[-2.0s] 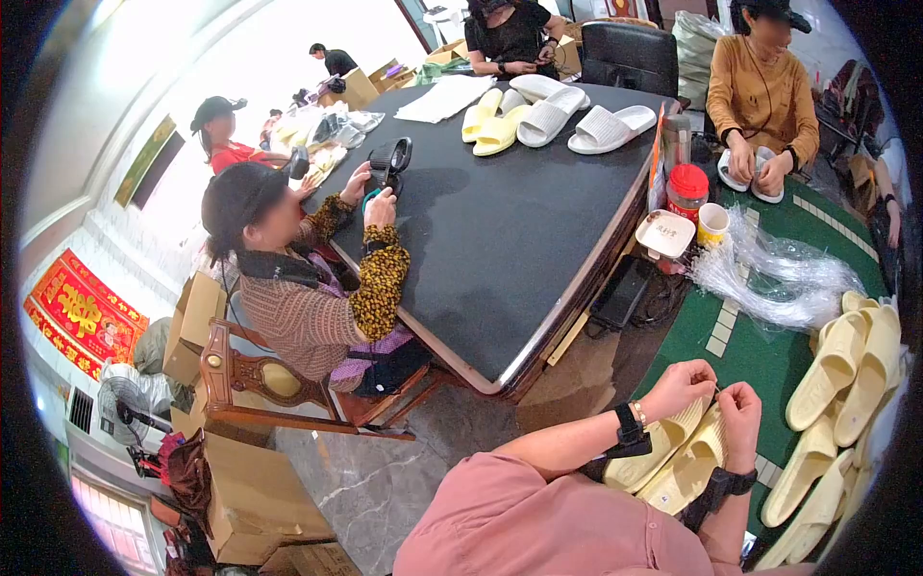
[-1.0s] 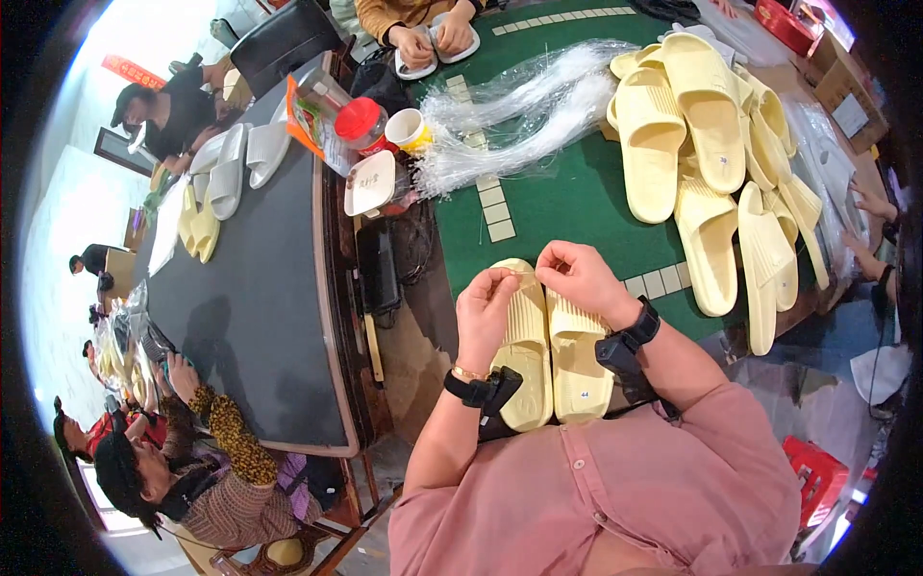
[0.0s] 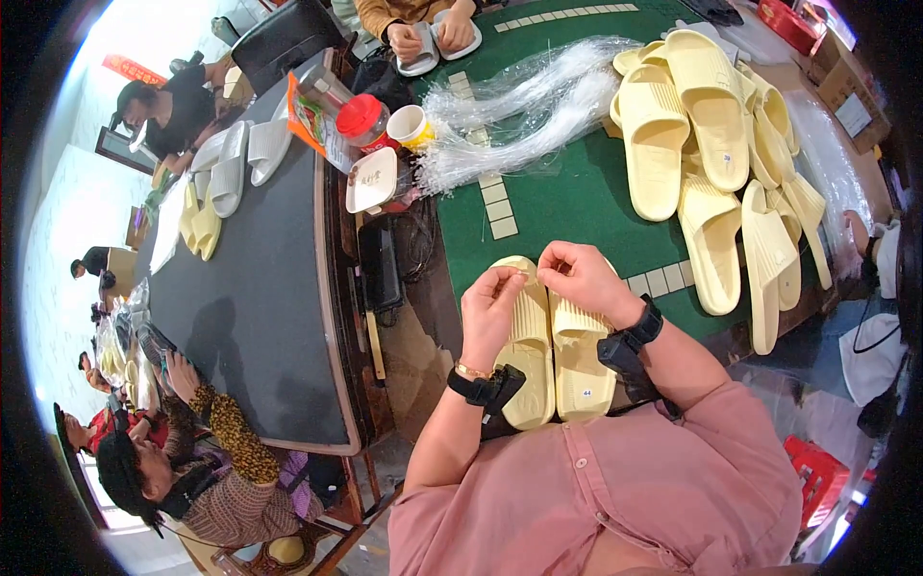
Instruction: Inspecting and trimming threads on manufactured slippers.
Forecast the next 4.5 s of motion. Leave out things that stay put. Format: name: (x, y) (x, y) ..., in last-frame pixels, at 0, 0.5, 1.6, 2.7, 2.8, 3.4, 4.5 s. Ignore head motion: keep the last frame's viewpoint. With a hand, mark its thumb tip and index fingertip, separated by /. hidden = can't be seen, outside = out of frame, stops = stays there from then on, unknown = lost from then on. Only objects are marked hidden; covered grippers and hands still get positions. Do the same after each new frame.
pale yellow slide slipper (first pair, left foot): (528, 350) (528, 350) (528, 350) (508, 335) (509, 334) (672, 133) (747, 139)
pale yellow slide slipper (first pair, right foot): (583, 347) (583, 347) (583, 347) (571, 294) (568, 295) (737, 83) (772, 96)
left hand: (518, 279)/(520, 277) (520, 277)/(521, 274) (498, 269)/(493, 253) (465, 301)/(467, 293) (464, 302)/(466, 293) (462, 307)/(464, 298) (476, 329)/(478, 313)
right hand: (542, 274)/(545, 273) (542, 274)/(544, 273) (671, 202)/(670, 200) (529, 341)/(554, 330) (530, 339)/(553, 330) (737, 143)/(746, 136) (719, 280)/(726, 291)

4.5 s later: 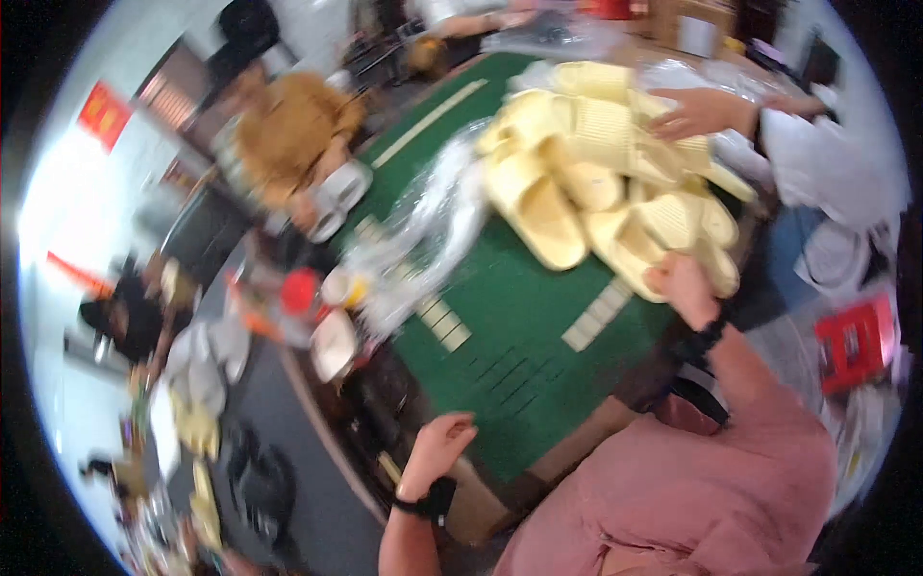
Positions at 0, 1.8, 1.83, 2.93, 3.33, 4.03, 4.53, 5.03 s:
black slide slipper (left foot): (260, 497) (449, 390) (457, 389) (474, 405) stops
left hand: (474, 429)/(469, 416) (465, 428)/(430, 404) (469, 431)/(435, 406) (522, 401)/(521, 401) (534, 383)/(529, 384) (546, 382)/(528, 367) (556, 380)/(548, 374) (535, 374)/(536, 370)
right hand: (656, 271)/(668, 274) (582, 359)/(579, 319) (577, 365)/(573, 321) (564, 353)/(550, 341) (552, 356)/(548, 356) (549, 339)/(535, 334) (517, 357)/(515, 372) (513, 355)/(496, 343)

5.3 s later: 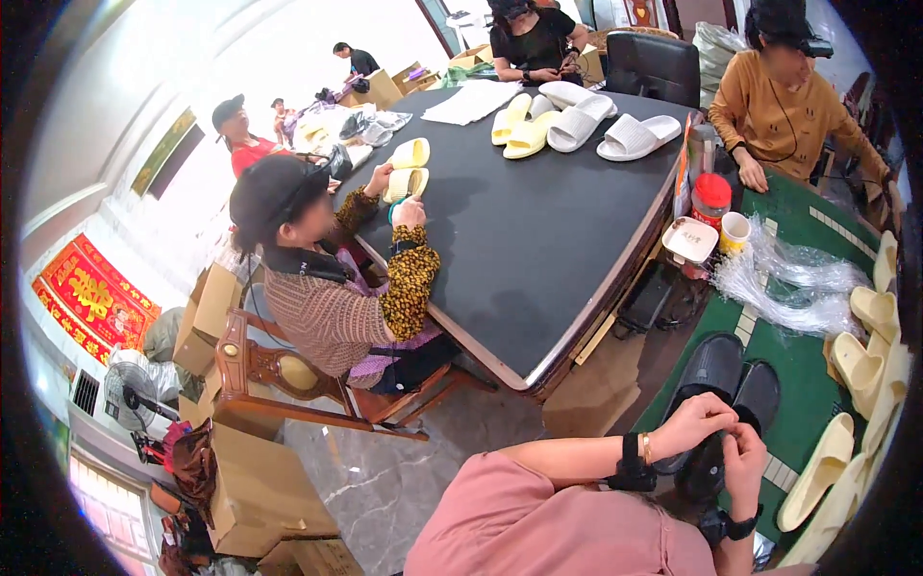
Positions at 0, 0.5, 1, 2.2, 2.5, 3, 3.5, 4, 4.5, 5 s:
thin clear plastic tie: hidden (726, 426) (726, 411) (709, 425) (715, 425) (712, 419) (718, 401) (723, 383) (727, 364) (726, 372)
left hand: (729, 419)/(729, 419) (730, 411)/(733, 410) (728, 396)/(732, 385) (691, 419)/(670, 420) (689, 363)/(678, 361) (700, 333)/(687, 334) (708, 335)/(701, 334) (719, 340)/(716, 342) (717, 369)/(719, 364) (716, 374)/(716, 369)
right hand: (727, 438)/(726, 433) (720, 448)/(716, 443) (734, 444)/(731, 450) (712, 449)/(716, 451) (720, 435)/(726, 431) (776, 405)/(776, 405) (773, 382)/(782, 381) (763, 363)/(765, 363) (739, 371)/(739, 370) (735, 375)/(734, 374)

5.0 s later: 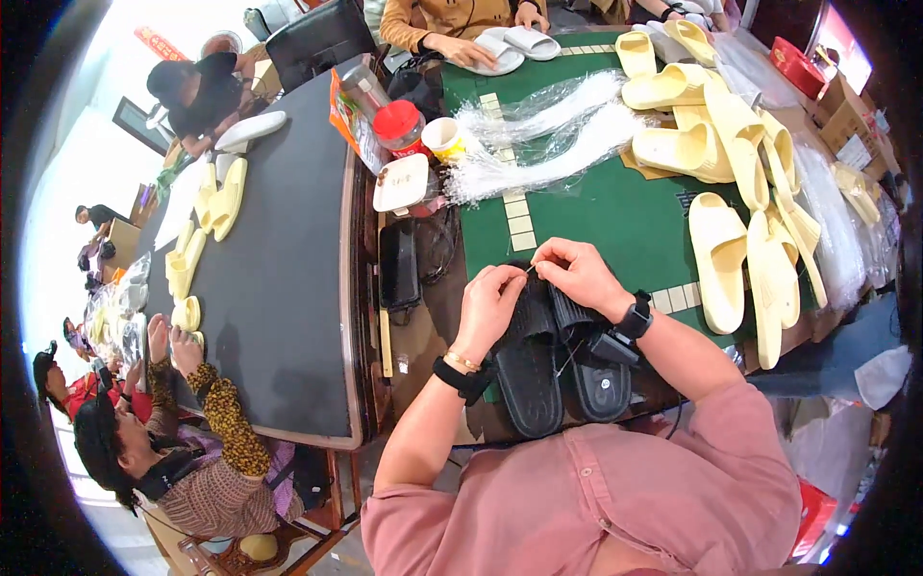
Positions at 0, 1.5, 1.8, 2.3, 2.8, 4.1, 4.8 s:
left hand: (522, 279)/(518, 273) (521, 280)/(518, 275) (526, 280)/(524, 275) (530, 270)/(528, 271) (527, 271)/(525, 270) (537, 268)/(535, 270) (535, 273)/(533, 273)
right hand: (540, 266)/(540, 265) (540, 268)/(537, 268) (544, 267)/(542, 266) (552, 261)/(550, 262) (547, 262)/(546, 262) (557, 256)/(559, 260) (553, 265)/(556, 267)

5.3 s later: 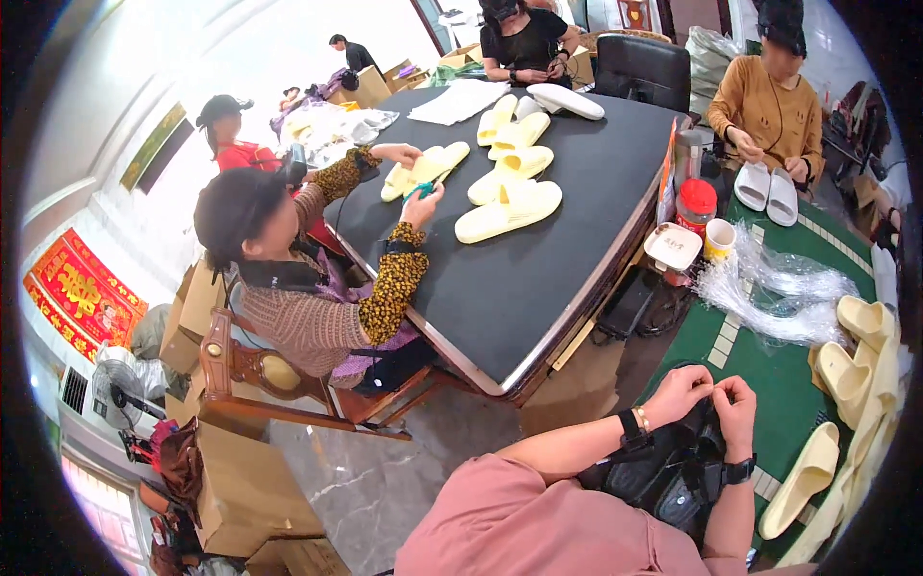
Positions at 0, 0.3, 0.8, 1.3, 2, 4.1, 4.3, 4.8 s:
black slide slipper (left foot): (649, 455) (649, 455) (649, 455) (649, 455) (655, 433) (846, 332) stops
black slide slipper (right foot): (695, 475) (695, 475) (695, 475) (695, 475) (705, 437) (846, 386) stops
pale yellow slide slipper (second pair, left foot): (511, 173) (511, 173) (511, 173) (511, 173) (625, 223) (658, 481) (666, 478) (670, 416)
pale yellow slide slipper (second pair, right foot): (509, 212) (509, 212) (509, 212) (509, 212) (628, 264) (698, 464) (700, 458) (701, 455)
thin clear plastic tie: (714, 387) (717, 387) (711, 390) (851, 343) stops
left hand: (708, 388)/(705, 387) (710, 387)/(707, 385) (706, 389)/(704, 386) (552, 192)/(546, 185) (542, 252)/(533, 265) (687, 430)/(677, 435) (681, 425)/(681, 435) (654, 409)/(658, 382)
right hand: (717, 391)/(718, 392) (721, 388)/(723, 391) (715, 392)/(716, 395) (737, 422)/(737, 420) (672, 434)/(681, 448) (749, 481)/(746, 467) (748, 469)/(742, 458) (744, 425)/(734, 420)

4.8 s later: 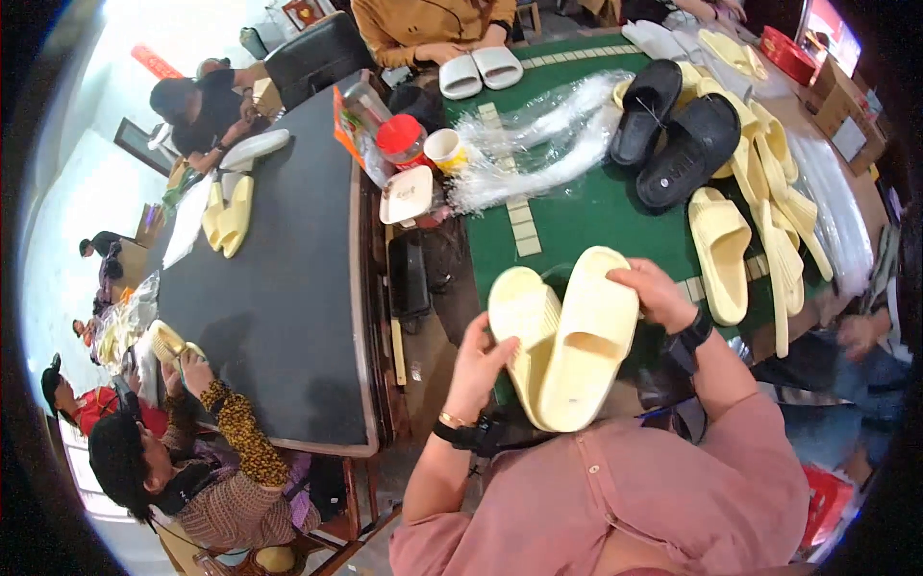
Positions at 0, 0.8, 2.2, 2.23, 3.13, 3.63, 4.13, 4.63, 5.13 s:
pale yellow slide slipper (second pair, left foot): (525, 338) (543, 348) (533, 323) stops
pale yellow slide slipper (second pair, right foot): (590, 338) (609, 333) (599, 319) stops
thin clear plastic tie: hidden hidden hidden hidden hidden (564, 234) (578, 230) (560, 339) (568, 373)
left hand: (512, 338)/(496, 312) (524, 353)/(507, 319) (563, 337)/(557, 319) (567, 337)/(559, 314) (570, 339)/(564, 317) (564, 383)/(559, 356) (558, 374)/(558, 357) (546, 326)/(553, 327) (530, 373)/(534, 382)
right hand: (610, 274)/(597, 276) (607, 283)/(619, 258) (555, 283)/(541, 264) (556, 283)/(540, 261) (557, 268)/(537, 243) (569, 243)/(561, 236) (571, 263)/(570, 257) (578, 367)/(569, 357) (610, 383)/(604, 372)

